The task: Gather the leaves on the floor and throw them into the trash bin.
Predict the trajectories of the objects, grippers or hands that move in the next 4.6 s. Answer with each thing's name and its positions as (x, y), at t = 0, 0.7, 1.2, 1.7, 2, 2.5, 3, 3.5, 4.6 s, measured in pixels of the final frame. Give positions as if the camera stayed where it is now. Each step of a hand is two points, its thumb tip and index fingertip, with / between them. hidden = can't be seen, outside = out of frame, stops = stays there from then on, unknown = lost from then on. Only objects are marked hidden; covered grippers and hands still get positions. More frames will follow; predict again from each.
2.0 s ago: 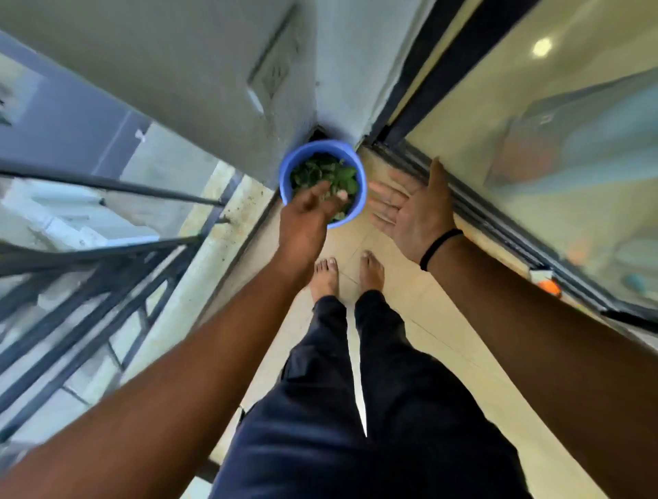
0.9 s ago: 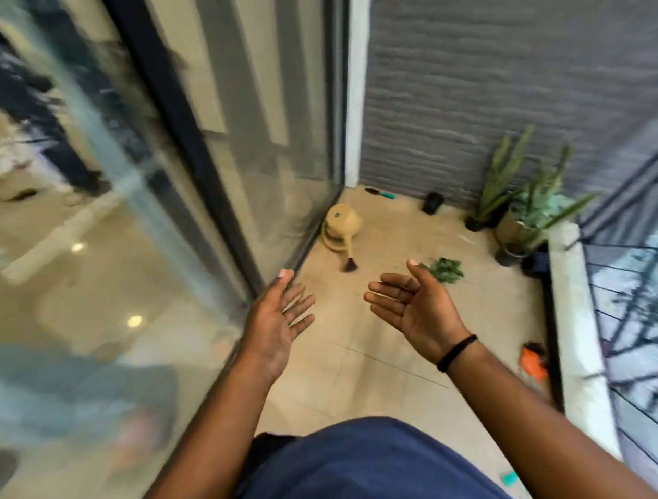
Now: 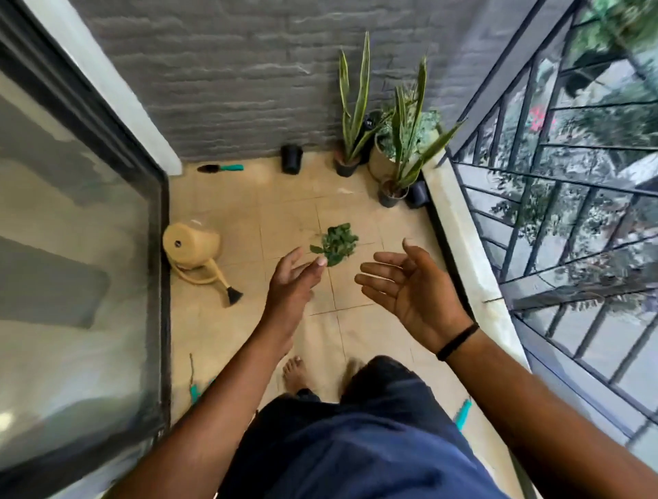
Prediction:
large bunch of green leaves: (337, 244) (337, 244) (339, 237) (333, 239) (331, 238) (336, 224) (339, 219) (334, 212) (458, 24)
left hand: (332, 262)/(312, 247) (332, 271)/(314, 247) (330, 250)/(318, 237) (327, 248)/(319, 236) (332, 251)/(317, 237) (333, 249)/(316, 235) (329, 219)/(311, 214) (326, 206)/(327, 203) (430, 6)/outside
right hand: (400, 246)/(376, 259) (343, 263)/(356, 251) (342, 251)/(348, 226) (331, 252)/(331, 231) (335, 240)/(331, 234) (337, 224)/(336, 218) (337, 219)/(336, 216) (333, 213)/(331, 211) (458, 29)/(451, 20)

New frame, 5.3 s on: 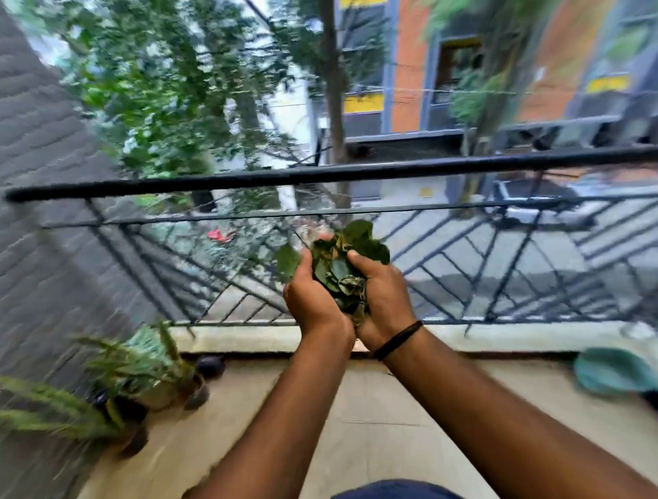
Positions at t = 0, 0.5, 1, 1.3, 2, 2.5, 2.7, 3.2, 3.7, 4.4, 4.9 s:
large bunch of green leaves: (339, 265) outside outside outside outside outside outside outside outside outside hidden
left hand: (325, 255)/(343, 247) outside outside outside outside outside outside outside outside unknown
right hand: (359, 262)/(350, 252) outside outside outside outside outside outside outside unknown

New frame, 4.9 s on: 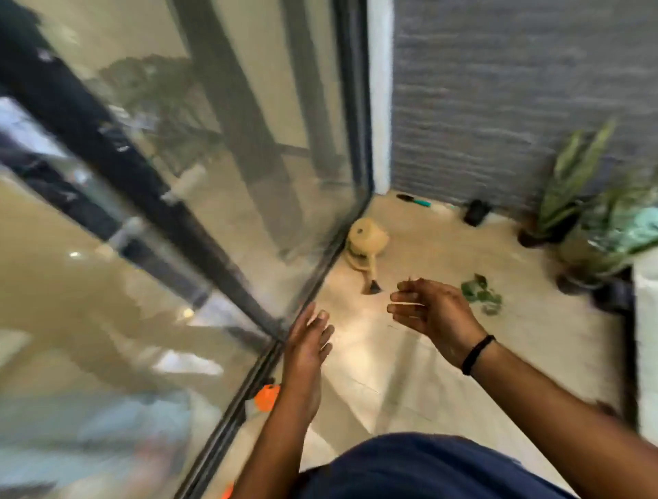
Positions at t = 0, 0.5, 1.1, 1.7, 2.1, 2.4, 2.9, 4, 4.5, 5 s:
small bunch of green leaves with a twig: (480, 294) (480, 294) (480, 294) (484, 288) (484, 282) (486, 275) (491, 277) (495, 273) (490, 267) (484, 268)
left hand: (326, 317)/(321, 302) (462, 248)/(466, 249) (469, 294)/(471, 278) (483, 278)/(481, 258) (471, 267)/(467, 245) (471, 270)/(467, 244) (474, 271)/(467, 244) (468, 271)/(467, 244) stops
right hand: (413, 284)/(400, 291) (523, 249)/(509, 257) (491, 273)/(511, 275) (477, 298)/(496, 286) (477, 307)/(477, 294) (488, 290)/(487, 278) (487, 296)/(482, 286) (488, 280)/(507, 275) (482, 266)/(504, 259) (479, 266)/(481, 264)

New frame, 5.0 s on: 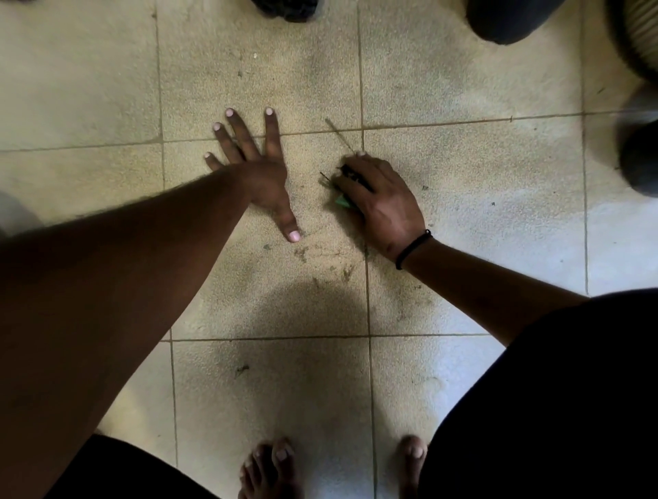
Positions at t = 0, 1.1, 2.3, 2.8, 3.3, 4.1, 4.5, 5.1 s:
small bunch of green leaves with a twig: (355, 190) (429, 211) (389, 214) (375, 227) (437, 213) (490, 198) (495, 198) hidden
small leaf scraps: hidden hidden hidden hidden (380, 217) (421, 237) (438, 251) (438, 251)
left hand: (305, 245)/(264, 112) (305, 251)/(270, 115) (306, 251)/(270, 115) (307, 249)/(271, 113) (305, 251)/(275, 111) (439, 257)/(399, 175) (486, 217)/(418, 135) unknown
right hand: (337, 194)/(342, 175) (447, 211)/(446, 195) (355, 241)/(388, 164) (373, 228)/(362, 220) (426, 197)/(419, 180) (474, 184)/(469, 171) (480, 185)/(466, 173) unknown

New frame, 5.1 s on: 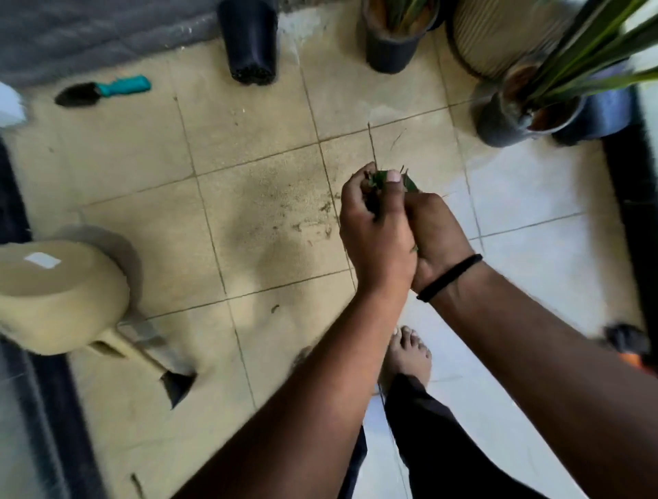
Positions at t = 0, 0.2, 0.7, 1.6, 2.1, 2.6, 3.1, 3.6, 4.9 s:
small bunch of green leaves with a twig: (499, 134) hidden hidden hidden hidden hidden outside outside hidden

